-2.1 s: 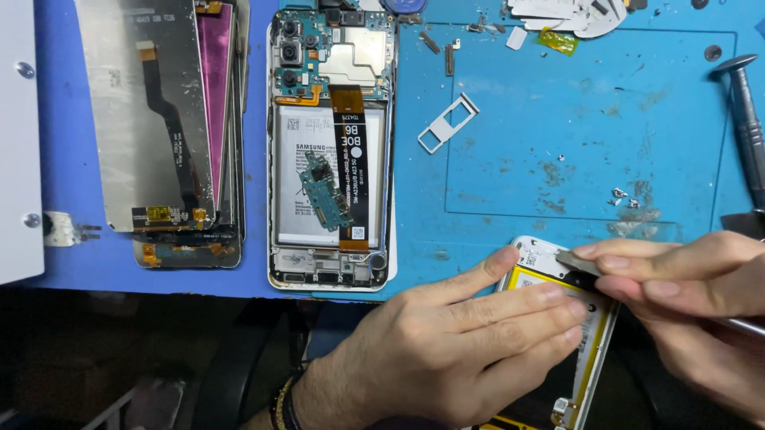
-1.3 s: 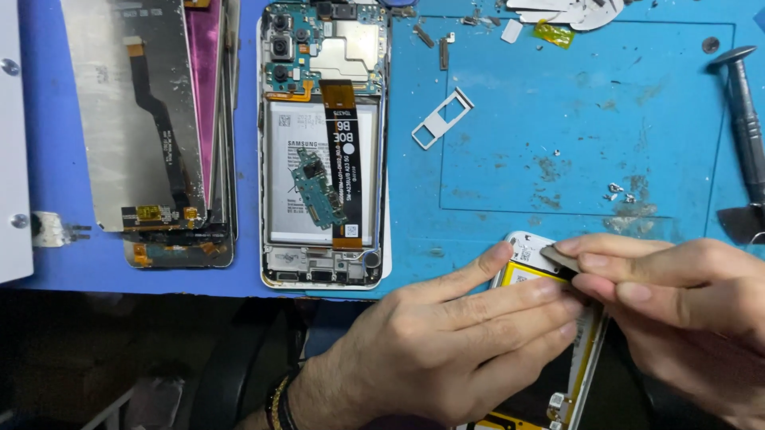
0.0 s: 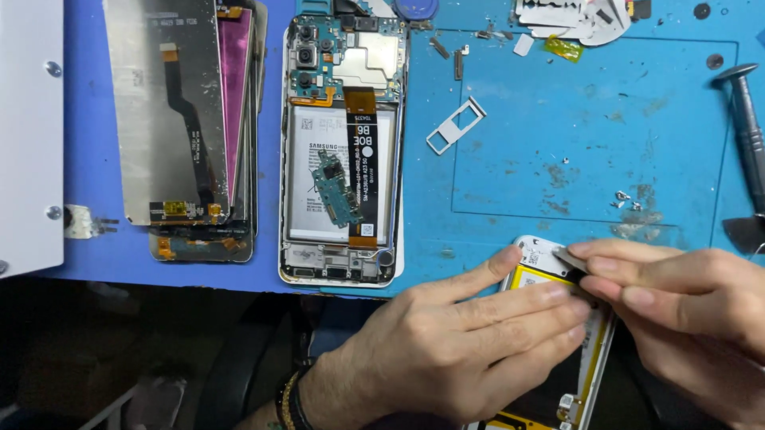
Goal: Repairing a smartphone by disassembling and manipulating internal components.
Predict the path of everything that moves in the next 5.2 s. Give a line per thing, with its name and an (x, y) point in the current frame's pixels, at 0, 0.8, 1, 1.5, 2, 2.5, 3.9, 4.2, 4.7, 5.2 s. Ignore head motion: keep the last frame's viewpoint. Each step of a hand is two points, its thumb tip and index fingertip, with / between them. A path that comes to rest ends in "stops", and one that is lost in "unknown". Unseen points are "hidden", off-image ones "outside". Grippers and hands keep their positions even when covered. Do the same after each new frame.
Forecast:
metal scalpel-style blade tool: (660, 303) (663, 298) (668, 293) (670, 296) (669, 297) (749, 262) (651, 283) (654, 278) stops
white phone back frame with yellow tape: (544, 355) (546, 355) (541, 351) (539, 356) (541, 357) (543, 358) (537, 340) stops
right hand: (611, 287)/(591, 274) (603, 273)/(607, 282) (612, 282)/(600, 273) (610, 279)/(638, 306) (604, 283)/(626, 309) (680, 251)/(698, 273) (616, 278)/(615, 267) (617, 273)/(615, 263) (606, 260)/(607, 267) (615, 266)/(615, 265)

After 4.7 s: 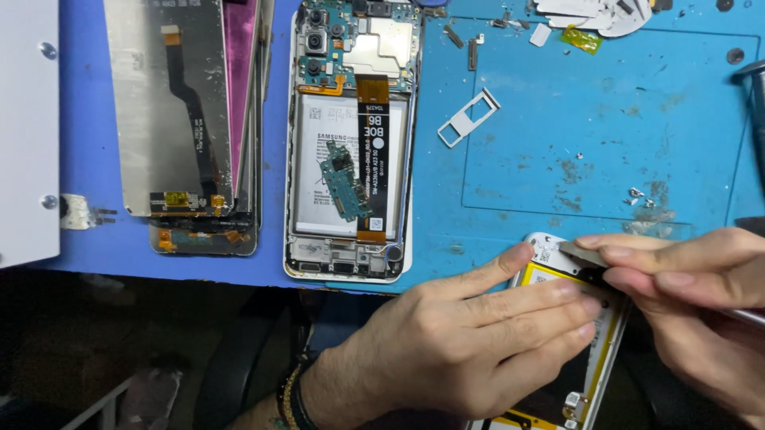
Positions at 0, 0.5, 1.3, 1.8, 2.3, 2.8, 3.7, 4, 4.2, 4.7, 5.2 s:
metal scalpel-style blade tool: (667, 285) (670, 289) (670, 292) (670, 290) (670, 288) (672, 283) (665, 296) (668, 296) (667, 297) (665, 307) (665, 313)
right hand: (618, 268)/(619, 275) (627, 274)/(627, 273) (628, 280)/(634, 283) (627, 278)/(619, 279) (629, 278)/(630, 281) (627, 273)/(626, 284) (618, 280)/(617, 286) (624, 280)/(619, 283) (616, 276)/(642, 296) (610, 283)/(651, 295) (606, 289)/(613, 281)

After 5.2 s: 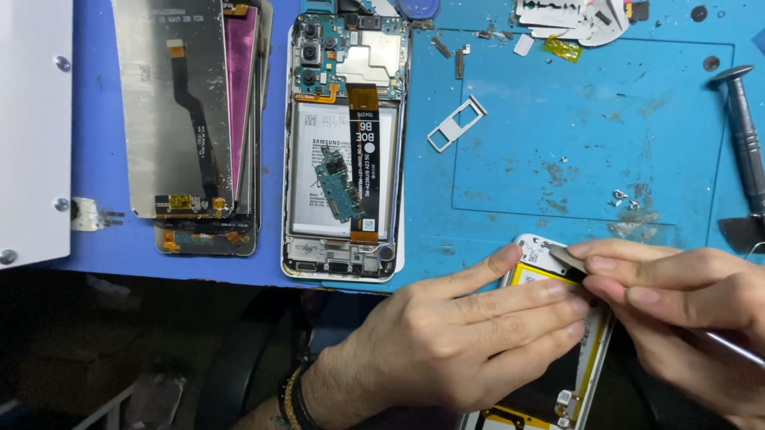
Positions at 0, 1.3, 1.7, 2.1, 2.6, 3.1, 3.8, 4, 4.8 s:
metal scalpel-style blade tool: (657, 307) (661, 298) (666, 279) (654, 279) (653, 281) (654, 284) (661, 288) (660, 286) (654, 292)
right hand: (601, 285)/(607, 276) (608, 279)/(604, 274) (625, 272)/(661, 280) (605, 276)/(649, 276) (605, 274)/(644, 280) (606, 276)/(653, 276) (612, 276)/(662, 278) (604, 277)/(656, 278) (597, 275)/(652, 288)

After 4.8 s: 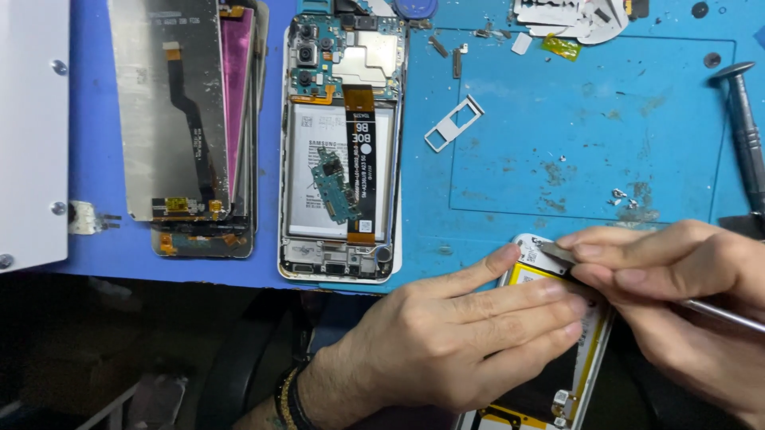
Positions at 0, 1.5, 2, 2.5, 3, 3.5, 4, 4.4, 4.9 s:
metal scalpel-style blade tool: (655, 291) (659, 294) (692, 280) (595, 218) (572, 267) (693, 179) (687, 198) (724, 257) (673, 267)
right hand: (598, 275)/(653, 287) (596, 278)/(652, 299) (719, 261)/(693, 256) (554, 251)/(549, 242) (580, 243)/(569, 236) (649, 213)/(637, 212) (628, 223)/(653, 184) (705, 238)/(682, 231) (635, 256)/(656, 257)

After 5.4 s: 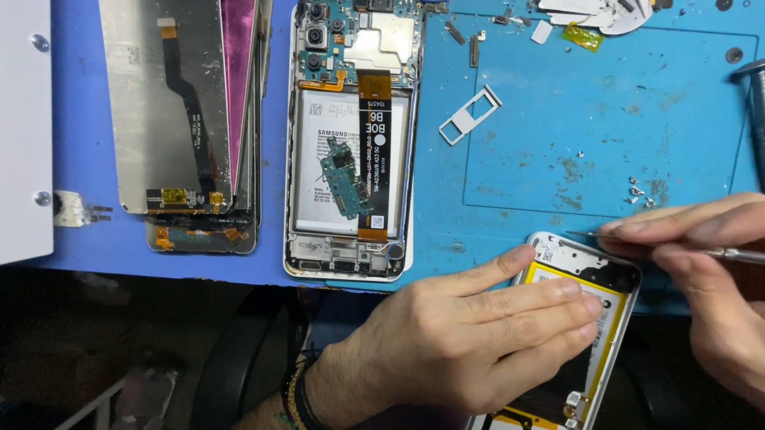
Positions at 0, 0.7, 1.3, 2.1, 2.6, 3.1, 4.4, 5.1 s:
metal scalpel-style blade tool: (687, 248) (665, 264) (667, 276) (649, 314) (655, 311) (659, 293) (657, 313) (661, 314)
right hand: (669, 243)/(696, 237) (637, 264)/(676, 252) (625, 267)/(668, 276) (603, 282)/(635, 294) (597, 281)/(593, 276) (607, 270)/(622, 285) (590, 285)/(578, 287) (598, 285)/(595, 285)

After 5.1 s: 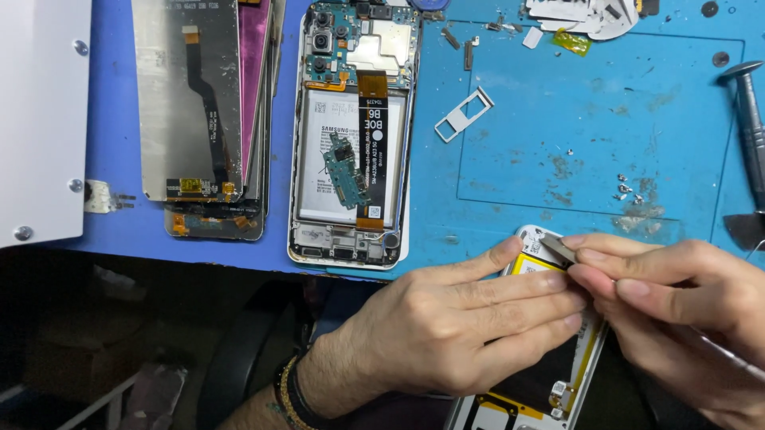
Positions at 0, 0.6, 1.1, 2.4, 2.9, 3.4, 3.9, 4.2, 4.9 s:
metal scalpel-style blade tool: (651, 309) (755, 260) (577, 333) (587, 311) (724, 298) (704, 259) (685, 223) (661, 280) (645, 300)
left hand: (546, 330)/(573, 316) (544, 329)/(575, 317) (542, 319)/(573, 302) (538, 321)/(558, 306) (540, 324)/(568, 307) (544, 333)/(574, 308) (547, 328)/(577, 306) (554, 323)/(573, 307) (547, 319)/(566, 305)
right hand: (592, 282)/(588, 282) (732, 255)/(696, 239) (574, 260)/(530, 232) (575, 225)/(566, 224) (712, 221)/(695, 220) (711, 206)/(702, 185) (672, 220)/(677, 209) (643, 287)/(659, 269) (612, 281)/(622, 291)

